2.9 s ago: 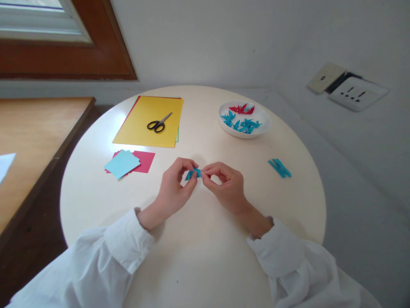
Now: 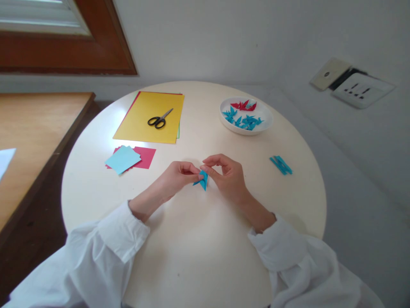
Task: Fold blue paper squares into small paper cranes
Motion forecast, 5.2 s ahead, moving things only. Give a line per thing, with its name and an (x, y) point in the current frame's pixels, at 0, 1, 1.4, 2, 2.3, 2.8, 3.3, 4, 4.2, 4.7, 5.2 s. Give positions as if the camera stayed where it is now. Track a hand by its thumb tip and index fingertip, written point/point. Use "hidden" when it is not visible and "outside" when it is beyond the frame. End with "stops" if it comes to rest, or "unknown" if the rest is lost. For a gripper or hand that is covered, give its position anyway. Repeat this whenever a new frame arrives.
blue origami paper crane: (203, 179) (203, 180) (203, 180) (202, 169) (202, 170) (206, 172) (209, 168) stops
left hand: (205, 176)/(202, 181) (207, 175)/(205, 180) (207, 178)/(204, 181) (203, 168)/(203, 168) (202, 168)/(204, 167) (203, 170)/(202, 170) (204, 170)/(204, 170) (200, 169)/(199, 173) (203, 168)/(200, 174) (204, 169)/(201, 173) (204, 168)/(195, 165)
right hand: (203, 167)/(204, 164) (198, 172)/(200, 160) (201, 169)/(200, 164) (206, 171)/(205, 164) (203, 174)/(205, 167) (206, 171)/(208, 168) stops

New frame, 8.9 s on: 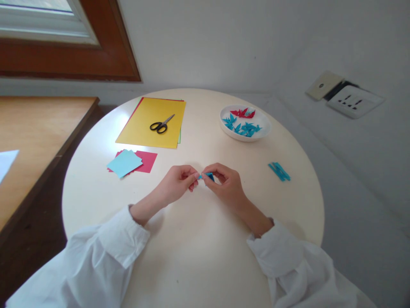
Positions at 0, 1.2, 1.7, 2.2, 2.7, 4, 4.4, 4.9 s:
blue origami paper crane: (208, 175) (204, 178) (201, 177) (202, 173) (202, 173) (194, 173) stops
left hand: (201, 175)/(198, 184) (202, 175)/(199, 184) (197, 174)/(195, 182) (196, 174)/(199, 181) (198, 171)/(196, 181) (201, 175)/(201, 171) (201, 173)/(201, 172) (198, 169)/(197, 171)

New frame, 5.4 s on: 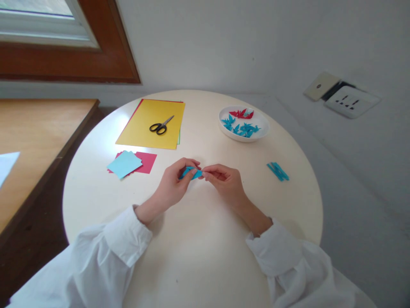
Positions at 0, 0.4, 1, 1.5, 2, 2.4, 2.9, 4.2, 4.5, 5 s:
left hand: (198, 169)/(198, 171) (201, 172)/(198, 174) (199, 172)/(197, 175) (199, 172)/(197, 176) (199, 173)/(195, 176) (197, 173)/(194, 175) (198, 173)/(194, 175) (195, 172)/(190, 172) (195, 174)/(192, 172) (192, 177)/(193, 173)

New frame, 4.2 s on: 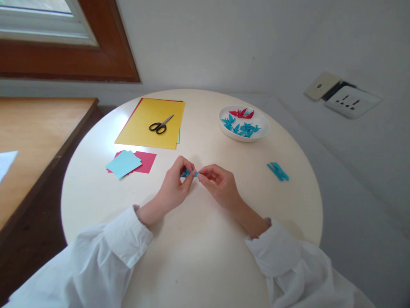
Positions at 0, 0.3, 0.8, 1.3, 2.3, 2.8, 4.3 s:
blue origami paper crane: (189, 174) (190, 174) (190, 173) (191, 172) (197, 168) (198, 168) (202, 185)
left hand: (195, 172)/(190, 172) (195, 174)/(192, 172) (192, 177)/(193, 173) (193, 176)/(194, 172) (198, 172)/(194, 164) (194, 176)/(194, 164) (200, 180)/(198, 188)

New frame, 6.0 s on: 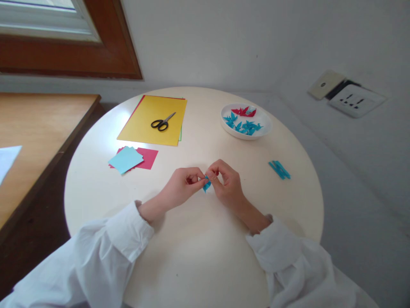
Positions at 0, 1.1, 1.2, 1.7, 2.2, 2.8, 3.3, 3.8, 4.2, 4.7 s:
blue origami paper crane: (207, 183) (205, 173) (205, 174) (204, 172) (204, 169) (204, 171) (206, 166) (208, 168) (211, 172) (214, 172)
left hand: (207, 180)/(203, 188) (203, 171)/(201, 175) (205, 175)/(204, 175) (202, 169)/(200, 172) (202, 169)/(199, 174) (203, 171)/(198, 177) (202, 165)/(200, 168) (204, 168)/(202, 168) (203, 171)/(204, 172) (204, 170)/(202, 173)
right hand: (208, 171)/(210, 179) (208, 167)/(207, 171) (209, 167)/(209, 171) (211, 170)/(209, 158) (205, 172)/(211, 157) (205, 171)/(210, 160) (209, 168)/(213, 159) (206, 173)/(217, 153) (203, 174)/(206, 172) (208, 171)/(209, 171)

